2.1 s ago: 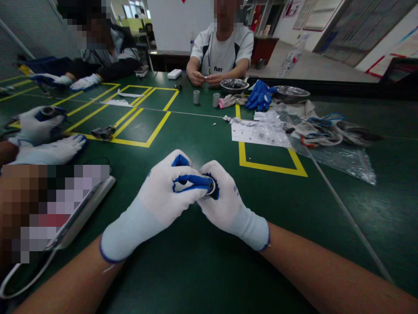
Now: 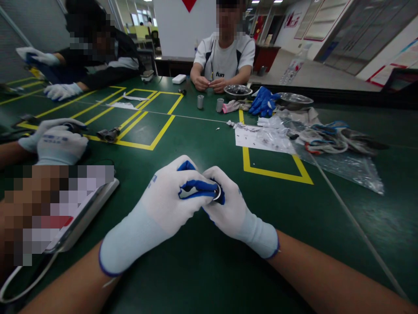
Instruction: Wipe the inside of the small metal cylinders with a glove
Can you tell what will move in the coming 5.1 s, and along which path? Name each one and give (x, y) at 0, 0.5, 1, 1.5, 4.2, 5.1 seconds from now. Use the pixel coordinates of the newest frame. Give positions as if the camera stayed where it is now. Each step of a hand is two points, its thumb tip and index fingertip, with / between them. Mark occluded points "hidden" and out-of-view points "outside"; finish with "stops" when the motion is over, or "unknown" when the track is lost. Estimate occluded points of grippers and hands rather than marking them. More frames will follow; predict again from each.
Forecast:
small metal cylinder: (216, 191) (215, 190) (219, 181) (220, 178) (165, 139) (161, 97)
left hand: (210, 194)/(214, 193) (215, 191)/(213, 199) (225, 211)/(221, 192) (214, 202)/(221, 181) (178, 159)/(171, 149) (174, 122)/(167, 118)
right hand: (198, 194)/(202, 192) (200, 193)/(204, 191) (206, 188)/(209, 185) (204, 186)/(206, 174) (242, 271)/(184, 230) (192, 215)/(189, 203)

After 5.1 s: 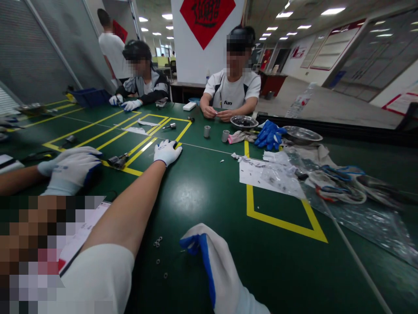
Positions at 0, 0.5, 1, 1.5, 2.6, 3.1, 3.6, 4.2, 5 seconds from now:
left hand: (182, 148)/(175, 143) (177, 155)/(173, 150) (170, 165)/(167, 158) (152, 154)/(147, 148) (175, 151)/(172, 144) (185, 163)/(181, 154) (192, 182)/(184, 166) (192, 229)/(184, 199) (161, 193)/(184, 197)
right hand: (187, 269)/(186, 247) (199, 248)/(184, 236) (194, 240)/(178, 236) (194, 261)/(180, 250) unknown

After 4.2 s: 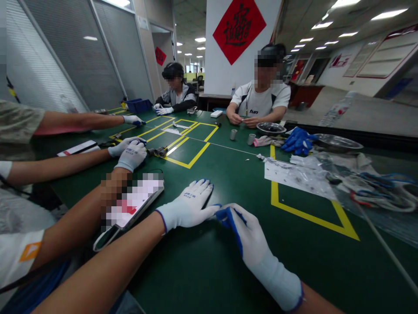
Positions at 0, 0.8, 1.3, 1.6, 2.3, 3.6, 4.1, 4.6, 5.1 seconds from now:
small metal cylinder: hidden hidden hidden hidden (192, 142) (227, 188) (234, 204) (233, 211) (235, 219)
left hand: (220, 206)/(211, 186) (200, 170)/(214, 180) (201, 175)/(216, 191) (202, 177)/(217, 193) (201, 141)/(200, 147) (232, 185)/(231, 177) (211, 206)/(210, 208) (210, 208)/(211, 209) (224, 210)/(224, 206)
right hand: (231, 212)/(224, 207) (241, 207)/(225, 215) (243, 208)/(229, 209) (248, 201)/(236, 192) (248, 196)/(224, 189) (230, 205)/(244, 188) (229, 206)/(228, 199) (231, 215)/(226, 205) (230, 220)/(222, 207)

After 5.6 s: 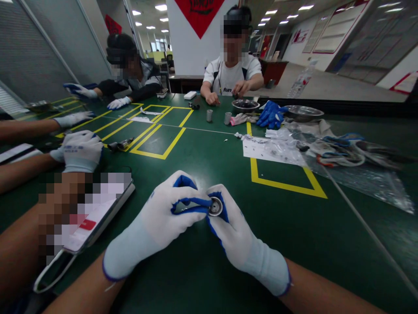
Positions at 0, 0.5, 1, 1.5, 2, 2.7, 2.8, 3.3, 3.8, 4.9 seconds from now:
small metal cylinder: (216, 207) (213, 212) (212, 215) (212, 213) (215, 210) (212, 209) (212, 210) (210, 212) (212, 212) (215, 207)
left hand: (204, 211)/(208, 205) (213, 215)/(213, 216) (211, 217)/(210, 229) (212, 215)/(208, 214) (215, 211)/(212, 209) (214, 211)/(213, 215) (213, 211)/(213, 215) (211, 212)/(213, 215) (210, 215)/(215, 220) (212, 212)/(223, 209)
right hand: (208, 209)/(201, 205) (203, 212)/(200, 214) (204, 213)/(195, 210) (202, 215)/(194, 202) (204, 210)/(204, 180) (203, 211)/(203, 182) (203, 210)/(202, 183) (202, 214)/(200, 185) (199, 214)/(193, 185) (202, 208)/(198, 183)

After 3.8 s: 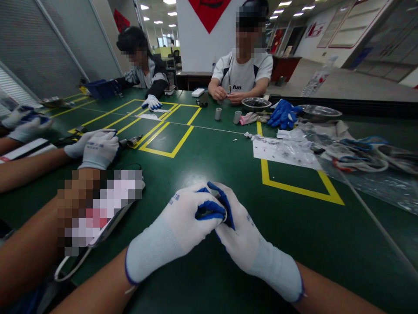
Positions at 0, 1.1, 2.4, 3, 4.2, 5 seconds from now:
small metal cylinder: (223, 214) (227, 209) (226, 215) (223, 215) (226, 219) (224, 226)
left hand: (222, 217)/(226, 222) (225, 214)/(235, 211) (224, 224)/(232, 222) (218, 226)/(227, 223) (224, 222)/(227, 229) (224, 229)/(229, 238)
right hand: (210, 214)/(204, 185) (213, 209)/(209, 183) (210, 211)/(207, 185) (209, 212)/(205, 188) (206, 221)/(207, 213) (200, 225)/(196, 204)

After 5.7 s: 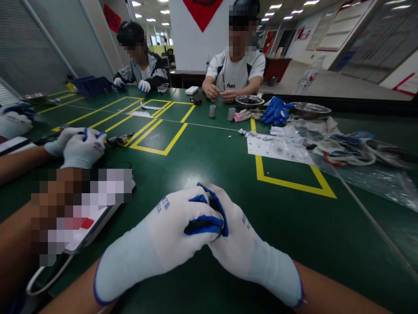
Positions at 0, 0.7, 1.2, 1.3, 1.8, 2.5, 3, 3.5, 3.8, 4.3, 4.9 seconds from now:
small metal cylinder: (219, 225) (233, 211) (235, 206) (236, 205) (234, 206) (238, 202) (236, 207) (234, 210) (228, 205) (223, 221) (219, 222)
left hand: (217, 231)/(226, 236) (210, 200)/(215, 197) (210, 202)/(216, 195) (210, 200)/(215, 190) (200, 186)/(190, 167) (207, 191)/(211, 178) (213, 208)/(217, 198) (209, 209)/(214, 204) (209, 202)/(210, 196) (219, 225)/(227, 226) (220, 219)/(220, 233)
right hand: (191, 225)/(190, 203) (207, 200)/(205, 212) (211, 199)/(211, 212) (211, 195)/(211, 209) (223, 184)/(222, 194) (213, 190)/(213, 201) (205, 199)/(213, 212) (208, 199)/(214, 215) (205, 208)/(211, 204) (195, 223)/(201, 214) (194, 223)/(202, 211)

